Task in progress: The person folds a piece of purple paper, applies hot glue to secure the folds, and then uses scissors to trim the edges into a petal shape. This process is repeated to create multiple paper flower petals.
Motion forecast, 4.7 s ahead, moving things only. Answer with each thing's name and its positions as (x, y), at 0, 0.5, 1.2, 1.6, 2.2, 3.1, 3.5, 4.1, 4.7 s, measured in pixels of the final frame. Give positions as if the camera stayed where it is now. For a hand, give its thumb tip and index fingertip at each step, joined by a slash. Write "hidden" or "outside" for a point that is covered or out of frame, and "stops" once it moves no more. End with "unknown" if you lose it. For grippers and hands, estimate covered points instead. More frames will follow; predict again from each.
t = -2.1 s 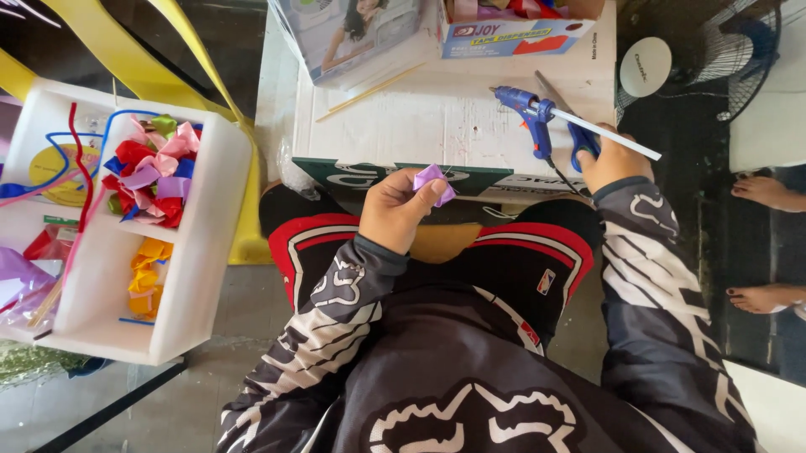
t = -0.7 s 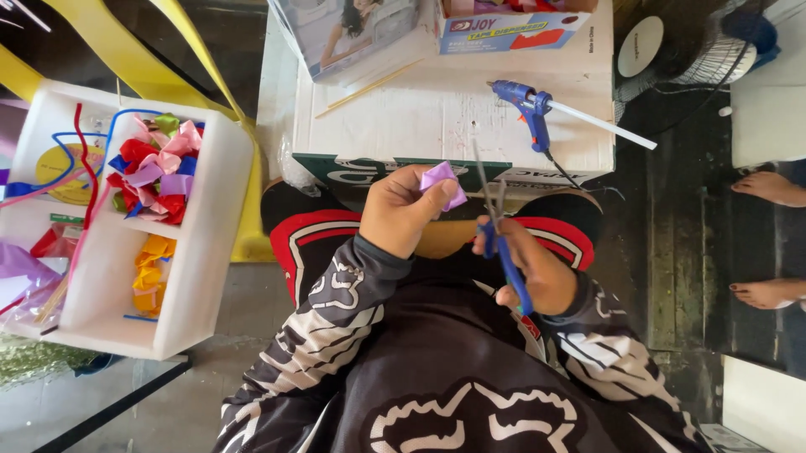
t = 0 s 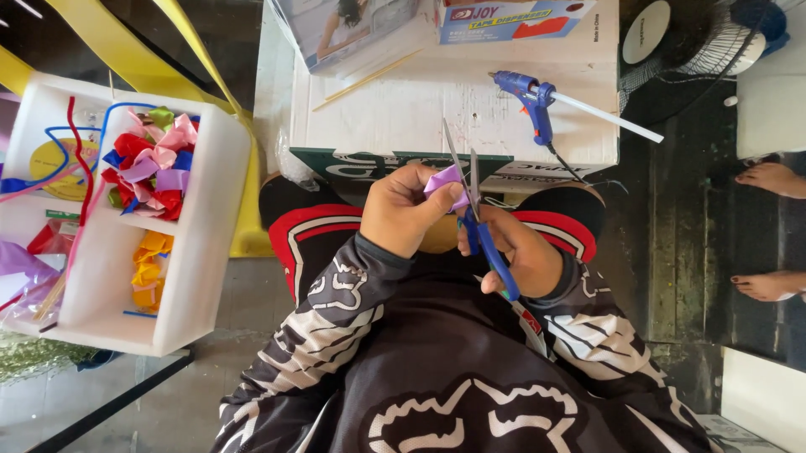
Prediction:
blue-handled scissors: (475, 216) (470, 212) (473, 213) (470, 214) (470, 201) (470, 212) (482, 201) (477, 217) (483, 210)
right hand: (480, 289)/(465, 214) (470, 284)/(464, 213) (472, 277)/(466, 212) (473, 281)/(462, 217) (465, 252)/(468, 212) (466, 265)/(467, 215) (471, 251)/(474, 212) (471, 262)/(475, 217) (475, 255)/(483, 217)

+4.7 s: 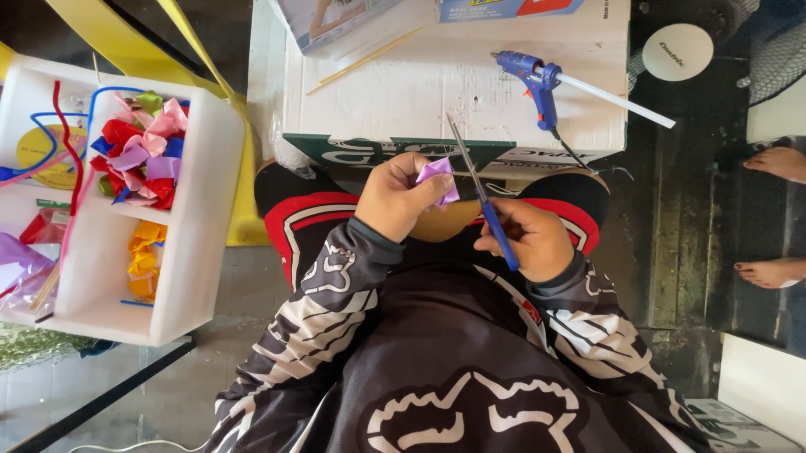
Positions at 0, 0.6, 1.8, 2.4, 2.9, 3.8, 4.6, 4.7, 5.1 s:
folded purple ribbon petal: (438, 177) (438, 178) (437, 177) (467, 194) (456, 194) (462, 196) (459, 201) stops
blue-handled scissors: (484, 199) (484, 208) (486, 214) (522, 156) (501, 181) (477, 207) (479, 213) stops
left hand: (452, 180)/(442, 188) (453, 179)/(443, 187) (451, 179)/(441, 186) (489, 197)/(479, 201) (457, 180)/(457, 187) (460, 179)/(458, 182) (459, 183)/(456, 186) stops
right hand: (474, 246)/(483, 206) (472, 255)/(482, 208) (482, 260)/(488, 220) (482, 212)/(497, 174) (474, 254)/(483, 167) (468, 270)/(467, 209) (474, 282)/(467, 225) (476, 281)/(468, 224) (470, 277)/(469, 225)

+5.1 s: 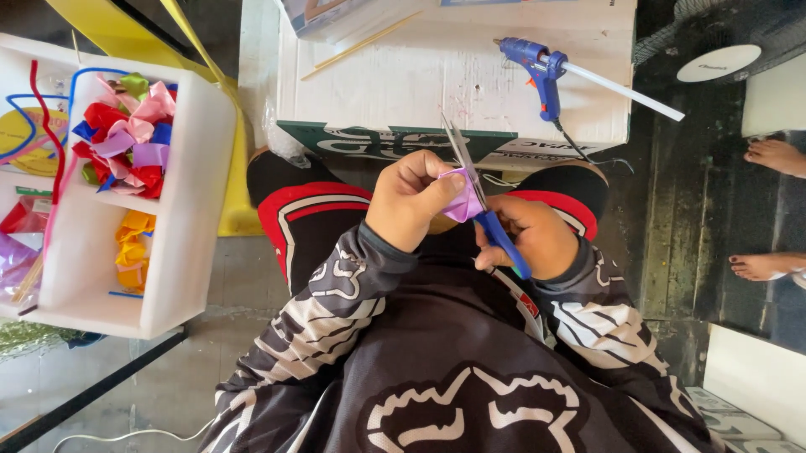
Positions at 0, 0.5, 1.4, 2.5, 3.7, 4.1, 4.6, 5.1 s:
folded purple ribbon petal: (462, 195) (458, 199) (469, 185) (459, 152) hidden hidden hidden hidden
purple ribbon strip: hidden hidden hidden hidden hidden hidden outside (409, 76)
blue-handled scissors: (482, 206) (491, 205) (545, 170) (578, 148) (538, 225) (581, 261) (685, 153) (597, 67)
left hand: (467, 178)/(461, 181) (464, 180)/(459, 184) (457, 179)/(457, 171) (445, 160)/(443, 147) outside outside outside (417, 107)/(409, 112)
right hand: (472, 271)/(471, 218) (482, 264)/(483, 212) (501, 229)/(515, 171) (480, 180)/(522, 117) (536, 267)/(540, 229) (580, 300)/(575, 271) (670, 200)/(684, 156) (618, 108)/(614, 81)

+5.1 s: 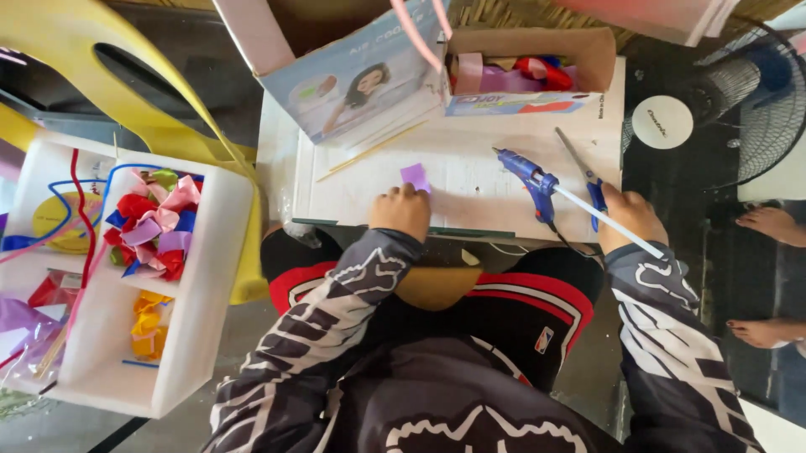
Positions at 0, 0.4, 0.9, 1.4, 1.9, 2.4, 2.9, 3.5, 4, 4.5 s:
purple ribbon strip: (414, 177) (419, 185) (421, 197) (424, 195) (411, 180) (411, 180) (425, 198) stops
blue hot glue gun: (531, 175) (530, 176) (477, 193) (448, 190) (427, 180) (452, 196) (441, 189) (443, 183) (446, 182) (450, 184)
left hand: (422, 207)/(414, 210) (435, 220)/(433, 210) (424, 228)/(421, 209) (424, 215)/(419, 200) (479, 215)/(476, 194) (463, 200)/(465, 196) (418, 206)/(417, 191) stops
right hand: (608, 212)/(604, 186) (550, 222)/(562, 184) (469, 203)/(490, 201) (441, 199)/(465, 202) (446, 188)/(461, 187) (443, 191)/(460, 186) (430, 198)/(459, 203) (430, 188)/(458, 193) (434, 190)/(463, 192) (438, 189)/(466, 192)

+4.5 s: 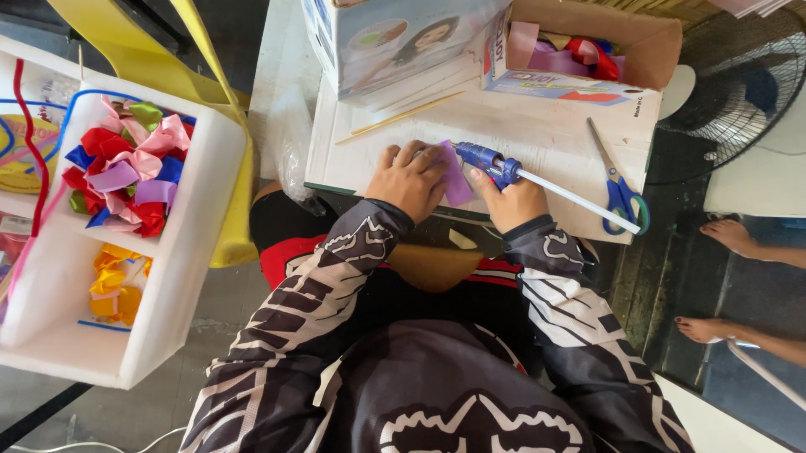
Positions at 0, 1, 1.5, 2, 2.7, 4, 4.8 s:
purple ribbon strip: (453, 175) (454, 174) (453, 175) (452, 174) (452, 174) (464, 179) (472, 217)
blue hot glue gun: (490, 164) (491, 168) (497, 177) (501, 189) (507, 209) (565, 171) (568, 175)
left hand: (445, 182)/(445, 165) (445, 182)/(446, 164) (446, 184)/(445, 165) (447, 186)/(445, 164) (446, 186)/(444, 165) (473, 171)/(466, 162) (487, 205)/(484, 201)
right hand: (468, 167)/(494, 173) (472, 175)/(498, 182) (476, 186)/(503, 190) (483, 196)/(508, 201) (482, 212)/(512, 216) (544, 182)/(565, 184) (503, 212)/(508, 197)

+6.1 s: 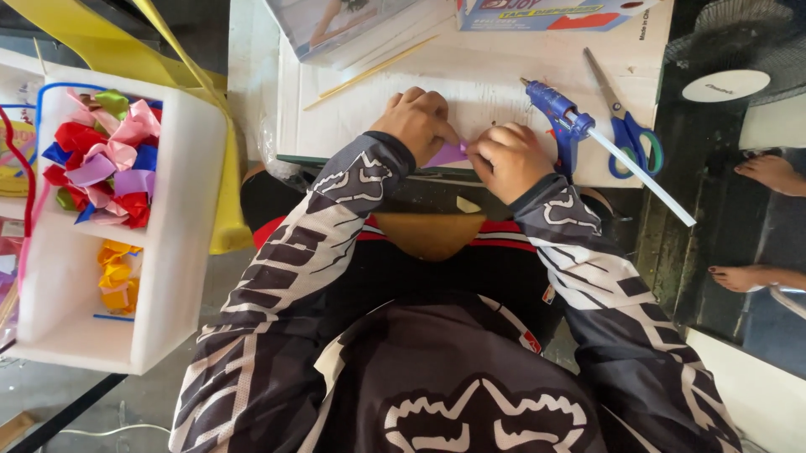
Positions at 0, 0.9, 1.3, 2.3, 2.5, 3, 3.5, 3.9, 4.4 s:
purple ribbon strip: (448, 154) (449, 153) (450, 152) (454, 152) (455, 151) (451, 156) (460, 165) (455, 161) (476, 172)
left hand: (443, 140)/(454, 144) (445, 138)/(459, 145) (444, 136)/(459, 141) (443, 142)/(462, 148) (446, 139)/(462, 147) (468, 136)/(461, 130) (472, 145)/(472, 122) (450, 142)/(442, 118) (472, 189)/(462, 150)
right hand: (472, 153)/(475, 155) (485, 168)/(465, 157) (485, 169)/(465, 158) (502, 169)/(490, 135) (501, 173)/(483, 153) (508, 166)/(510, 132) (442, 244)/(435, 240) (467, 216)/(472, 196) (487, 205)/(492, 204)

